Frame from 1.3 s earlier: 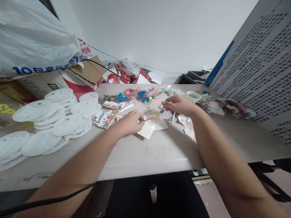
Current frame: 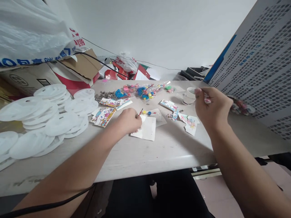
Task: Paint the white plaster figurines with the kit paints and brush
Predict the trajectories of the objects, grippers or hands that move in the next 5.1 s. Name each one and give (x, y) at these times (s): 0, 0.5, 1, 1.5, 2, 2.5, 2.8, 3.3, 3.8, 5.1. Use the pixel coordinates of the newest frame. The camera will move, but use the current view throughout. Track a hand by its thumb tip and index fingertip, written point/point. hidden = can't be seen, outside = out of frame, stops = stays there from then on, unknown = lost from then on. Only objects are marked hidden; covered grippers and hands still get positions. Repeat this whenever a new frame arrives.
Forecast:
thin red paintbrush: (140, 113) (123, 93) (111, 84) (117, 88) (137, 103) (137, 106) (138, 108) (140, 109) hidden (158, 104)
strip of three paint pots: (149, 113) (149, 113) (149, 113) (149, 113) (149, 113) (149, 113) (149, 113) (146, 115) (151, 112) (150, 106)
clear plastic bag: (187, 96) (143, 90) (128, 94) (130, 96) (124, 102) stops
left hand: (140, 120)/(139, 122) (125, 97)/(124, 100) (109, 84)/(110, 96) (118, 90)/(118, 97) (140, 105)/(137, 113) (140, 106)/(136, 109) (141, 106)/(137, 110) (142, 107)/(138, 110) (153, 109)/(152, 117) (149, 108)/(144, 110)
right hand: (198, 90)/(194, 91) (163, 91)/(158, 90) (136, 94)/(129, 95) (152, 112)/(152, 107) (156, 118)/(156, 116) (157, 139)/(149, 114) (153, 141)/(145, 123) (145, 139)/(146, 117) (151, 107)/(153, 115) (151, 108)/(150, 107)

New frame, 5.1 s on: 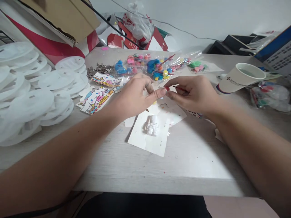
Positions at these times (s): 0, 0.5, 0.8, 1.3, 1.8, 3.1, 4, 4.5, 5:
thin red paintbrush: (178, 88) (181, 82) (178, 82) (169, 105) hidden (175, 93) (187, 97) (197, 103) (183, 93)
strip of three paint pots: (163, 90) (163, 83) (162, 87) (154, 102) (159, 87) (151, 76) (157, 81) (168, 95) (165, 86)
left hand: (162, 94)/(153, 97) (168, 94)/(171, 94) (168, 96)/(175, 95) (157, 101)/(152, 114) (158, 84)/(165, 92) (162, 78)/(172, 83) (164, 87)/(163, 106) (172, 92)/(168, 111) (171, 83)/(172, 97)
right hand: (166, 94)/(165, 92) (164, 88)/(164, 82) (164, 89)/(162, 87) (160, 110)/(155, 103) (174, 98)/(163, 88) (167, 83)/(169, 102) (171, 101)/(162, 83) (174, 105)/(162, 90) (169, 93)/(168, 85)

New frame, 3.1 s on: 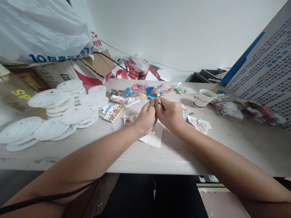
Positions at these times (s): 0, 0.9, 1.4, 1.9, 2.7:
thin red paintbrush: (162, 105) (166, 107) (171, 109) (167, 105) (164, 112)
strip of three paint pots: (149, 97) (153, 99) (160, 106) (158, 102) hidden
left hand: (155, 98)/(160, 101) (156, 102)/(156, 111) (160, 105)/(159, 114) (159, 101)/(160, 107) unknown
right hand: (157, 100)/(159, 111) (159, 108)/(155, 100) (161, 111)/(155, 104) (159, 105)/(159, 102) (162, 108)/(163, 113)

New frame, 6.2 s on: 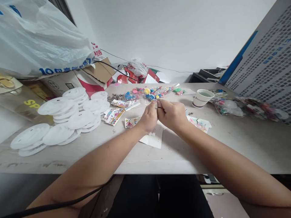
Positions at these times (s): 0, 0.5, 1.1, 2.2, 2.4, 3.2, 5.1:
thin red paintbrush: (162, 107) (162, 107) (171, 105) (172, 106) (173, 106) (164, 107) (177, 102)
strip of three paint pots: (152, 97) (153, 99) (155, 98) (156, 101) (158, 103) (158, 101) (164, 106)
left hand: (155, 98)/(159, 109) (159, 101)/(164, 108) (159, 100)/(164, 106) (154, 100)/(156, 109) (158, 104)/(159, 109) (160, 101)/(159, 110) (157, 101)/(161, 107)
right hand: (160, 106)/(160, 111) (161, 106)/(161, 110) (166, 103)/(168, 111) (167, 104)/(170, 113) (164, 104)/(165, 107) (168, 108)/(171, 112) (175, 104)/(181, 110)

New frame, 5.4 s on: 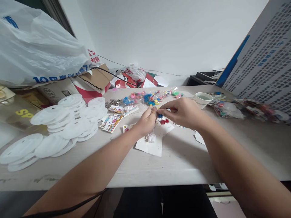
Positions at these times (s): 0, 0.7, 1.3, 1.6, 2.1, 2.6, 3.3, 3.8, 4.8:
thin red paintbrush: (169, 110) (159, 115) (159, 115) (165, 112) (179, 106) (180, 102) (169, 116) (172, 112) (169, 107)
strip of three paint pots: (161, 117) hidden hidden (161, 112) (170, 117) (169, 116) (157, 118) (156, 120) (156, 120)
left hand: (156, 106)/(158, 114) (161, 110)/(156, 115) (159, 107)/(157, 116) (161, 109)/(159, 117) (164, 113)/(166, 117) (163, 114)/(162, 118) (147, 122)/(145, 121) (153, 134)/(148, 127) (155, 141)/(151, 129)
right hand: (161, 109)/(167, 117) (165, 111)/(170, 119) (162, 113)/(167, 118) (165, 111)/(171, 115) (171, 110)/(184, 115) (171, 105)/(183, 116) (162, 122)/(163, 120) (166, 117)/(163, 113) (170, 113)/(169, 113)

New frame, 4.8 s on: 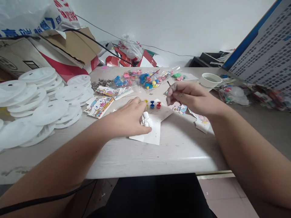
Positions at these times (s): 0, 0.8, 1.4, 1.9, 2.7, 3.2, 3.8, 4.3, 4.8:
thin red paintbrush: (170, 87) (158, 101) (156, 100) (163, 101) (165, 100) (164, 100) (164, 100) (159, 101) (149, 111)
left hand: (150, 129)/(145, 115) (147, 108)/(144, 107) (146, 110)/(145, 108) (148, 110)/(145, 107) (147, 109)/(145, 107) (147, 109)/(145, 107) (147, 109)/(145, 107) (136, 114)/(139, 106) (152, 131)/(143, 117)
right hand: (171, 94)/(170, 95) (158, 95)/(158, 99) (158, 94)/(159, 100) (160, 96)/(165, 102) (163, 98)/(163, 101) (163, 97)/(163, 100) (165, 94)/(167, 100) (161, 90)/(162, 99) (151, 106)/(150, 111)

